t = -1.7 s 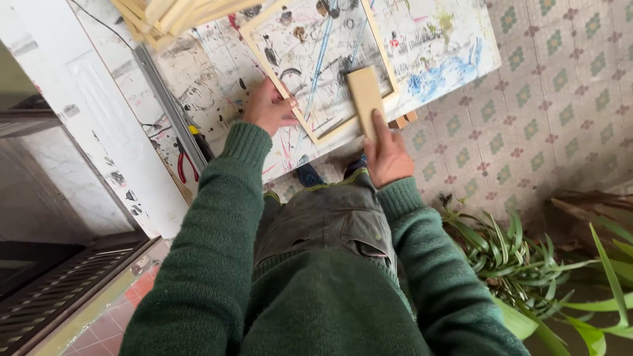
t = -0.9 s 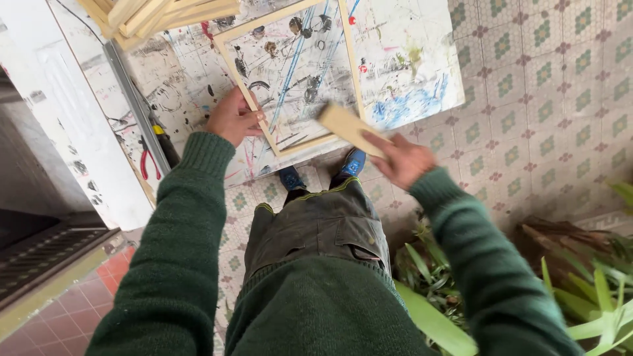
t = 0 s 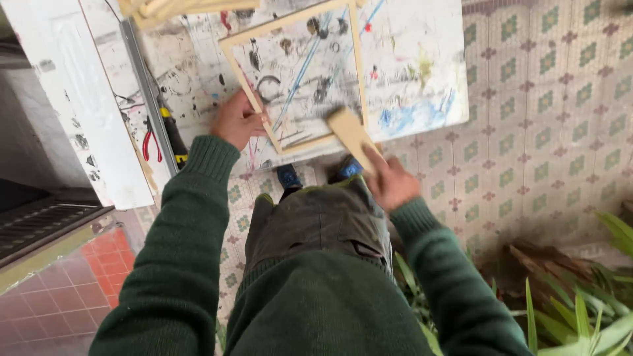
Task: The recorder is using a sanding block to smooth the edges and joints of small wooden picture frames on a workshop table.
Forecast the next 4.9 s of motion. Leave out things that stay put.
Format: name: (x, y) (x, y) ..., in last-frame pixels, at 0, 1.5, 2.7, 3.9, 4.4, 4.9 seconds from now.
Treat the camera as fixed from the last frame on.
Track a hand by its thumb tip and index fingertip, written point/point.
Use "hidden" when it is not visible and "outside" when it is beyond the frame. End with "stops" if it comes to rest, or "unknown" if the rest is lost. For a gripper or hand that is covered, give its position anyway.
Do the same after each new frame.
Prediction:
small wooden picture frame: (298, 74) (297, 118) (324, 129) (305, 78) (309, 73) (301, 83)
wooden sanding block: (356, 140) (405, 231) (357, 196) (344, 135) (330, 198) (364, 229)
left hand: (262, 119)/(259, 105) (264, 150)/(235, 88) (253, 153)/(257, 143) (249, 113)/(247, 106) (251, 105)/(251, 97) (246, 105)/(242, 91)
right hand: (367, 177)/(367, 149) (394, 258)/(414, 239) (354, 227)/(367, 197) (341, 170)/(348, 146) (325, 229)/(339, 204) (355, 254)/(372, 233)

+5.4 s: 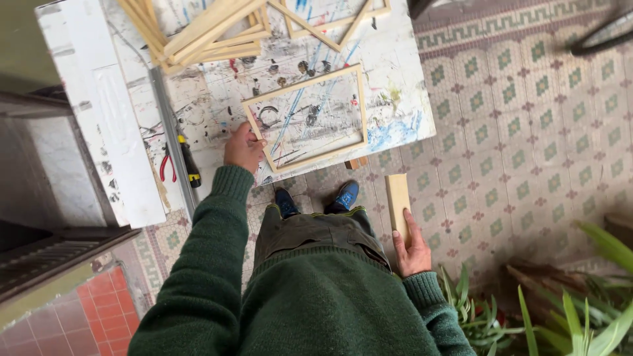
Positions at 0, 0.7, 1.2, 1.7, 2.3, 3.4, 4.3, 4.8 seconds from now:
small wooden picture frame: (310, 118) (350, 126) (413, 98) (419, 102) (425, 98) (491, 78) (547, 96) (557, 100)
wooden sanding block: (400, 209) (468, 182) (486, 173) (505, 131) (487, 95) (585, 72) (584, 85) (562, 99)
left hand: (264, 143)/(259, 124) (312, 150)/(304, 137) (367, 114)/(360, 112) (377, 112)/(371, 101) (382, 119)/(375, 101) (433, 83)/(424, 65) (500, 108)/(496, 101) (558, 123)/(552, 112)
right hand: (395, 233)/(409, 211) (468, 206)/(480, 182) (478, 192)/(489, 184) (501, 150)/(493, 146) (489, 114)/(479, 104) (572, 105)/(582, 86) (565, 100)/(569, 94) (551, 108)/(550, 106)

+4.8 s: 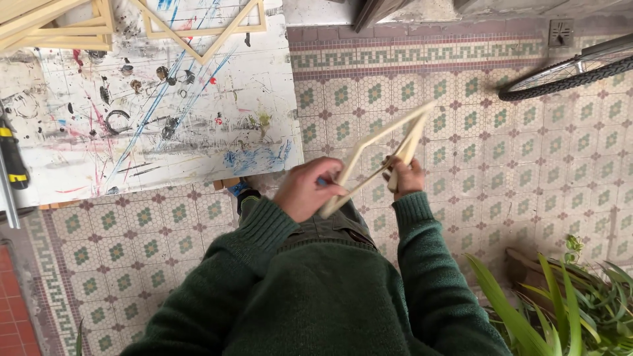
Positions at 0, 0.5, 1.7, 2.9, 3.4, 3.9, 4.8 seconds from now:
small wooden picture frame: (380, 156) (361, 148) (347, 170) (329, 157) (265, 128) stops
wooden sanding block: (408, 150) hidden (397, 135) (401, 132) (328, 131) (331, 130) (322, 123)
left hand: (343, 188)/(341, 176) (370, 149)/(358, 138) (348, 172)/(344, 161) (288, 147)/(292, 136) (277, 127)/(281, 115) (294, 176)/(288, 134) (294, 171)/(280, 126)
right hand: (394, 159)/(399, 155) (356, 178)/(352, 173) (382, 157)/(391, 141) (386, 157)/(393, 141) (313, 150)/(327, 142) (331, 142)/(341, 126) (326, 136)/(329, 122)

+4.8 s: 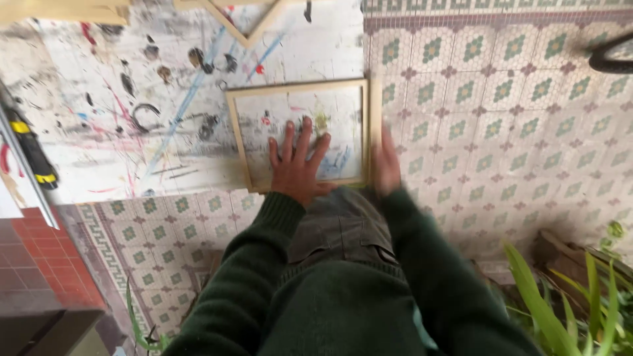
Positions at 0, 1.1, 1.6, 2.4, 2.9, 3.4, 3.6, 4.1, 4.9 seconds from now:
small wooden picture frame: (301, 136) (301, 139) (302, 136) (300, 135) (305, 117) (314, 121) (312, 125) (315, 127) (316, 119)
wooden sanding block: (375, 129) (373, 180) (370, 167) (433, 267) (382, 194) (374, 175) (374, 68) (376, 53) (424, 266)
left hand: (335, 188)/(326, 137) (334, 193)/(326, 139) (333, 191)/(326, 138) (242, 173)/(244, 171) (326, 188)/(324, 183) (333, 189)/(337, 159) (336, 195)/(336, 150) (335, 196)/(336, 150) (288, 168)/(296, 161)
right hand: (378, 149)/(383, 127) (375, 177)/(380, 156) (369, 189)/(378, 166) (415, 288)/(434, 273) (376, 216)/(389, 194) (376, 192)/(379, 167) (376, 88)/(380, 60) (380, 87)/(385, 57) (411, 290)/(419, 270)

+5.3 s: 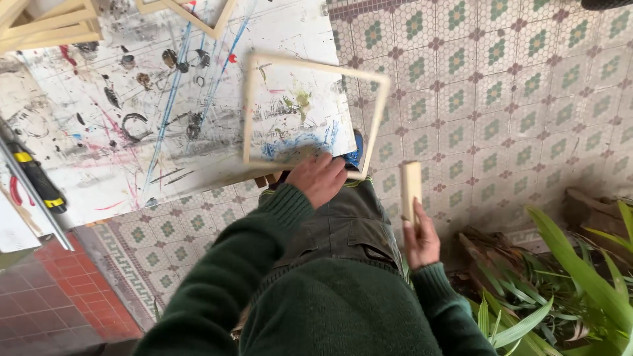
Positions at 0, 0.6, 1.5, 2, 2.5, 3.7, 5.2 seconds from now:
small wooden picture frame: (312, 116) (294, 118) (289, 118) (289, 124) (287, 123) (318, 120) (313, 110)
wooden sanding block: (411, 198) (384, 166) (367, 140) (364, 132) (350, 68) (418, 231) (378, 144)
left hand: (336, 178)/(332, 174) (336, 163)/(337, 159) (334, 170)/(318, 111) (332, 171)/(314, 113) (332, 169)/(313, 112) (283, 182)/(282, 180) (346, 174)/(325, 114)
right hand: (408, 223)/(418, 200) (387, 185)/(390, 161) (374, 158)/(367, 130) (369, 146)/(371, 119) (355, 87)/(359, 62) (408, 253)/(423, 234) (380, 137)/(380, 109)

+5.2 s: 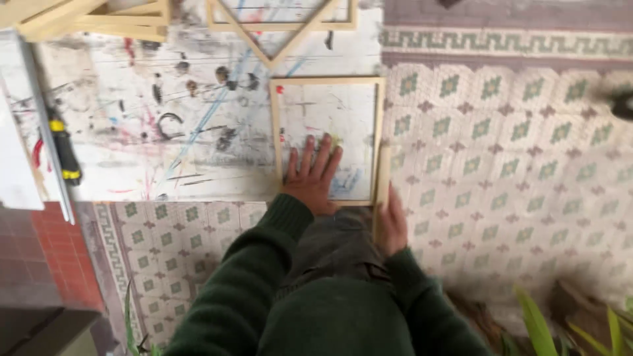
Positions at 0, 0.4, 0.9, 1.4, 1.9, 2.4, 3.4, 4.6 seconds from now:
small wooden picture frame: (327, 141) (325, 139) (323, 131) (323, 130) (326, 129) (329, 145) (320, 149) (323, 156)
wooden sanding block: (382, 190) (380, 186) (380, 153) (376, 137) (402, 301) (401, 258) (392, 136) (410, 67)
left hand: (343, 210)/(338, 149) (339, 208)/(336, 146) (335, 198)/(333, 141) (335, 200)/(332, 139) (285, 160)/(302, 148) (329, 199)/(330, 191) (336, 203)/(347, 155) (340, 208)/(347, 157)
right hand: (385, 184)/(391, 157) (383, 186)/(388, 160) (380, 174)/(386, 148) (371, 167)/(381, 148) (392, 322)/(404, 310) (384, 276)/(405, 263) (393, 171)/(398, 145) (411, 67)/(405, 65)

